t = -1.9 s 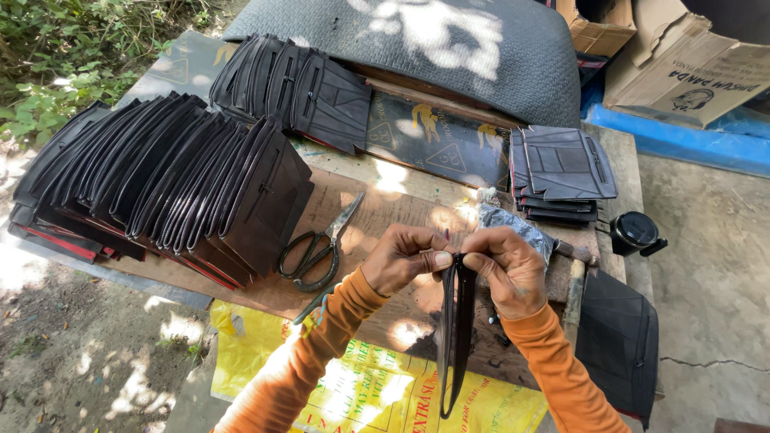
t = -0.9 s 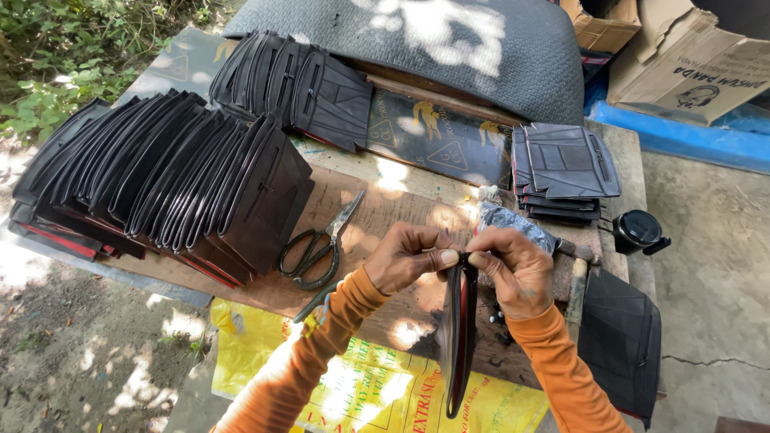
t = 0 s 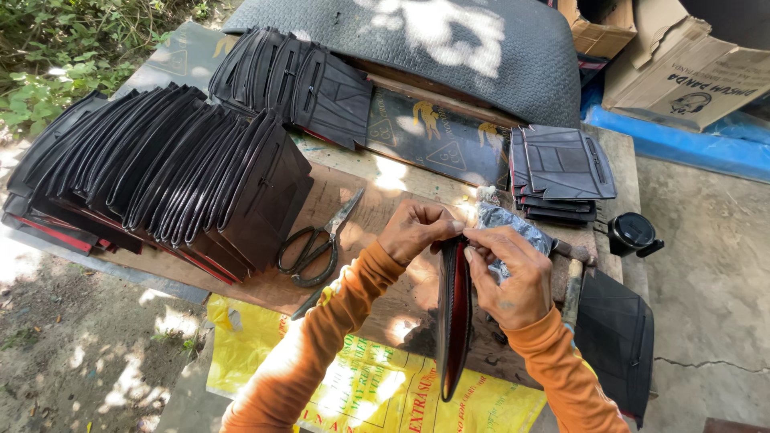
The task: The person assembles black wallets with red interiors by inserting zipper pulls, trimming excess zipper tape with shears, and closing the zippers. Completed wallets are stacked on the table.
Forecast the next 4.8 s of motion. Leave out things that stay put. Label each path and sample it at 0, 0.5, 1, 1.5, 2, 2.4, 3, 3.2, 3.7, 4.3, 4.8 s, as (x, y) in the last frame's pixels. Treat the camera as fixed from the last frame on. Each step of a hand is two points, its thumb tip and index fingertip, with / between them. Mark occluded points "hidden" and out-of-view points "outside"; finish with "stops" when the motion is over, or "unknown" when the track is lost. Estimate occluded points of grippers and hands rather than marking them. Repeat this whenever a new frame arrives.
black wallet with red lining: (454, 313) (456, 315) (447, 279) (438, 266) (438, 269) (446, 297) (450, 279) (449, 264) (443, 288) (457, 304) (454, 307)
left hand: (457, 223)/(454, 237) (461, 227)/(460, 240) (451, 196)/(445, 212) (429, 176)/(427, 188) (435, 183)/(432, 195) (457, 215)/(443, 222) (432, 240)/(439, 248) (450, 258)/(458, 261) (461, 261)/(465, 265) (465, 270)/(458, 278) (456, 279)/(458, 282)
right hand: (472, 250)/(468, 232) (475, 243)/(474, 231) (465, 268)/(468, 262) (458, 309)/(463, 307) (448, 337)/(447, 331) (478, 296)/(480, 297) (478, 276)/(486, 255) (463, 285)/(478, 251) (483, 273)/(479, 260) (479, 289)/(485, 287) (475, 291)/(469, 267)

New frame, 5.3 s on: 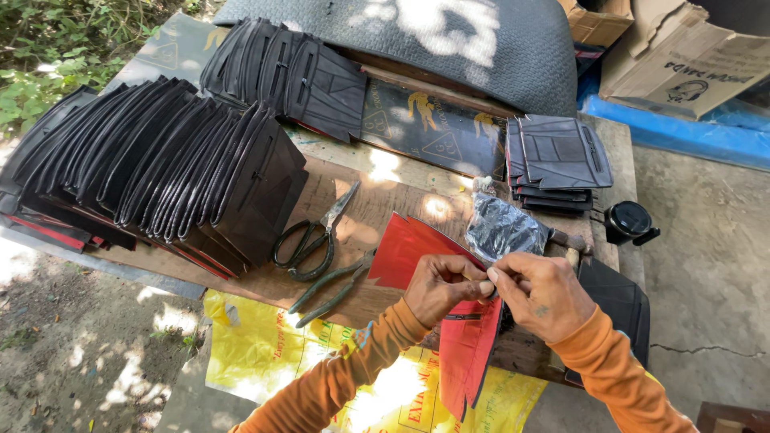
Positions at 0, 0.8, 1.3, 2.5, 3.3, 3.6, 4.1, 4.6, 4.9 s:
black wallet with red lining: (457, 307) (459, 290) (450, 266) (442, 291) (444, 277) (444, 278) (447, 281) (457, 284) (464, 287)
left hand: (486, 286)/(487, 284) (488, 279)/(481, 280) (483, 265)/(486, 258) (466, 266)/(474, 275) (410, 254)/(420, 241) (408, 256)/(418, 248) (410, 260)/(420, 251) (452, 272)/(451, 263) (452, 280)/(449, 271)
right hand: (495, 274)/(494, 274) (497, 258)/(505, 268) (499, 274)/(496, 250) (490, 263)/(492, 253) (489, 263)/(492, 248) (489, 267)/(490, 253) (491, 265)/(490, 257) (486, 273)/(486, 262) (485, 278)/(484, 269)

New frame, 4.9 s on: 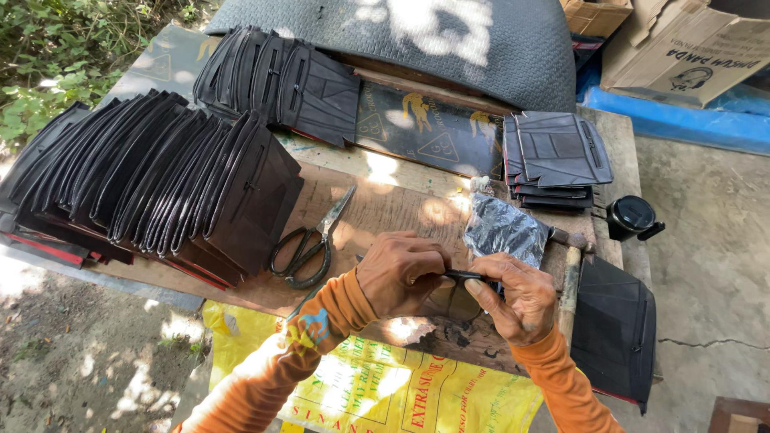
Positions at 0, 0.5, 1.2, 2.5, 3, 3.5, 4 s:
black wallet with red lining: (451, 291) (450, 323) (483, 284) (499, 225) (524, 214) (527, 212) (507, 209)
green-handled pliers: (337, 287) (337, 287) (337, 287) (379, 291) (394, 275) (388, 310) (430, 334)
left hand: (439, 284)/(435, 276) (449, 328)/(449, 326) (394, 335)/(383, 313) (369, 316)/(370, 309) (395, 298)/(383, 265) (403, 336)/(391, 332) (415, 382)/(426, 358)
right hand: (472, 281)/(472, 272) (549, 330)/(511, 323) (499, 327)/(505, 290) (491, 272)/(501, 252) (513, 271)/(500, 267) (506, 263)/(516, 236) (493, 262)/(506, 238)

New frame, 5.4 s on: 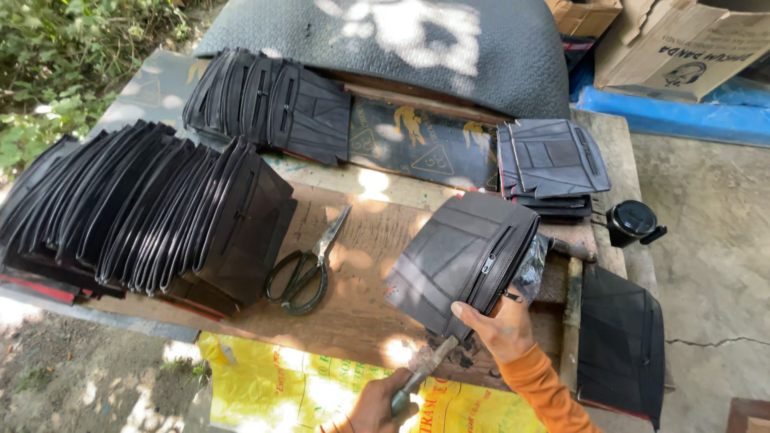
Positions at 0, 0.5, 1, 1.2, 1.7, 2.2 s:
black wallet with red lining: (466, 262) (580, 137) (562, 157) (534, 168) stops
green-handled pliers: (423, 373) (389, 301) (374, 323) stops
black wallet with red lining: (247, 229) (247, 229) (247, 229) (247, 229) (255, 210) (267, 205)
left hand: (410, 412)/(420, 385) (389, 336)/(378, 299) (335, 274)/(329, 253) (276, 249)/(252, 213) (252, 256)/(251, 229) (242, 244)/(243, 221)
right hand: (458, 301)/(462, 291) (622, 151)/(639, 145) (621, 200)/(622, 192) (522, 275)/(521, 268) (448, 341)/(445, 329) (448, 352)/(445, 339)

